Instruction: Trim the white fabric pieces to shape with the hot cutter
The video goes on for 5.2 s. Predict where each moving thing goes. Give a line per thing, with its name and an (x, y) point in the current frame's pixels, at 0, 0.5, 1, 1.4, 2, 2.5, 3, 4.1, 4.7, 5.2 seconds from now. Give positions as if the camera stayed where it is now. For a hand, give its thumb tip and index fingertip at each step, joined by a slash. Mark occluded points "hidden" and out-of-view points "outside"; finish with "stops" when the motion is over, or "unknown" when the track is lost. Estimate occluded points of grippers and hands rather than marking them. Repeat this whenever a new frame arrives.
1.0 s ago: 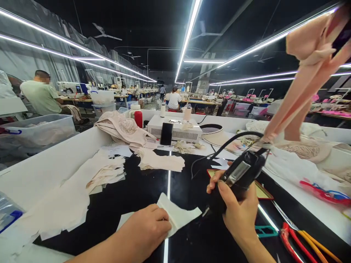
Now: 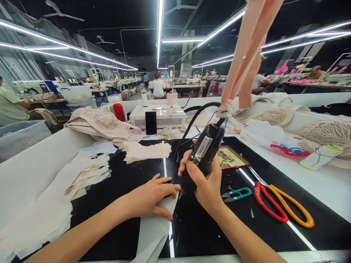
black hot cutter: (202, 155) (195, 154) (192, 157) (191, 161) (193, 165) (192, 168) (200, 166) (214, 175) (182, 147) (183, 150)
white fabric piece: (155, 225) (152, 227) (151, 226) (151, 227) (150, 234) (150, 232) (149, 229) (146, 233) (153, 230) (149, 230)
left hand: (172, 221)/(174, 204) (171, 223)/(166, 207) (172, 223)/(162, 209) (171, 222)/(163, 209) (169, 232)/(171, 211) (167, 225)/(165, 207) (150, 222)/(161, 228) (156, 200)/(165, 200) stops
right hand: (184, 160)/(192, 154) (176, 161)/(184, 156) (174, 163)/(180, 156) (171, 169)/(178, 162) (171, 175)/(178, 167) (172, 177)/(179, 159) (179, 172)/(186, 154) (194, 185)/(196, 165) (166, 154)/(175, 143) (166, 155)/(175, 144)

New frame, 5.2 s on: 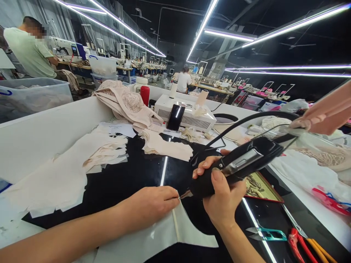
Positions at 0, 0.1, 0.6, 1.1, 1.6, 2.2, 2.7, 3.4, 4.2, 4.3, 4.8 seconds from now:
black hot cutter: (237, 166) (235, 166) (243, 171) (242, 173) (272, 198) (291, 220) (290, 221) (289, 218) (260, 195) (260, 194) (252, 184)
white fabric piece: (156, 231) (156, 231) (156, 230) (154, 230) (162, 228) (165, 225) (162, 220) (155, 213) (157, 215) stops
left hand: (171, 204)/(179, 206) (170, 203)/(178, 206) (170, 205)/(176, 208) (169, 206)/(176, 207) (172, 212)/(185, 219) (175, 217)/(183, 222) (178, 225)/(185, 221) (182, 258)/(189, 228) (183, 260)/(189, 231) (183, 259)/(189, 230) (187, 262)/(190, 232)
right hand: (210, 164)/(221, 154) (210, 165)/(221, 154) (219, 173)/(230, 160) (221, 174)/(232, 160) (255, 204)/(263, 184) (280, 230)/(287, 203) (271, 226)/(285, 204) (272, 225)/(281, 200) (239, 200)/(250, 183) (239, 197)/(250, 180) (229, 188)/(242, 171)

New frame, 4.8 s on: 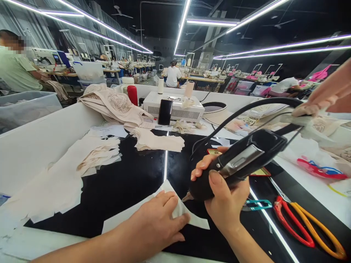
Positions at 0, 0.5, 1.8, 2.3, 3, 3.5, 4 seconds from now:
black hot cutter: (237, 163) (230, 159) (216, 144) (230, 149) stops
white fabric piece: (155, 206) (154, 206) hidden (170, 204) (147, 192) (157, 142) (159, 143)
right hand: (206, 167)/(218, 151) (200, 162)/(213, 148) (245, 170)/(277, 157) (170, 198)/(174, 201) (148, 167)/(146, 170) (171, 145)/(170, 138) (175, 137)/(178, 134)

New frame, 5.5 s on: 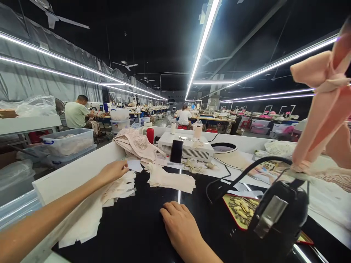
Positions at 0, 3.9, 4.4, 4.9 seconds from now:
white fabric piece: hidden (127, 245) outside outside
left hand: (131, 169)/(127, 170) (130, 228)/(124, 223) outside outside
right hand: (168, 217)/(162, 215) (140, 246)/(137, 224) outside outside

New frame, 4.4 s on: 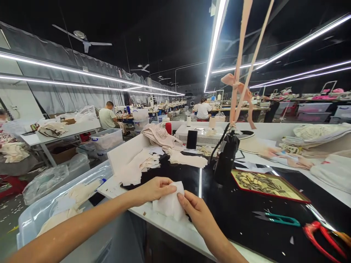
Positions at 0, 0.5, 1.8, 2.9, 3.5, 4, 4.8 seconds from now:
white fabric piece: (170, 202) (178, 212) (173, 213) (178, 185) (179, 193) stops
left hand: (181, 187)/(174, 191) (192, 195)/(175, 200) (182, 193)/(169, 199) (182, 190)/(181, 188) (182, 209)/(182, 202) (180, 205)/(180, 203) (188, 215)/(189, 209)
right hand: (177, 193)/(175, 205) (186, 194)/(183, 206) (171, 224)/(180, 234) (194, 181)/(188, 182) (205, 193)/(189, 188) (211, 198)/(194, 190) (219, 162)/(229, 159)

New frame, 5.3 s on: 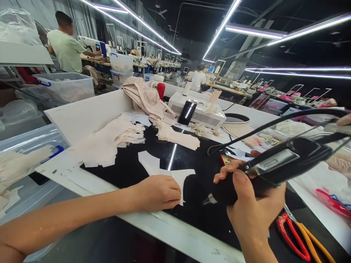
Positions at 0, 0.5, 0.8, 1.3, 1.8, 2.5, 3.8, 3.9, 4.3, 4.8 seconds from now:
black hot cutter: (271, 168) (260, 178) (257, 177) (259, 177) stops
left hand: (180, 201)/(177, 205) (182, 199)/(182, 203) (182, 199)/(182, 203) (184, 198)/(183, 203) (183, 198)/(182, 196) (179, 195)/(183, 202) stops
right hand: (231, 165)/(250, 158) (228, 175)/(243, 163) (223, 176)/(238, 165) (221, 176)/(238, 164) (221, 176)/(238, 166) (222, 176)/(238, 166) (222, 175)/(237, 165) (221, 175)/(237, 166) (221, 175)/(237, 165) (223, 174)/(240, 164)

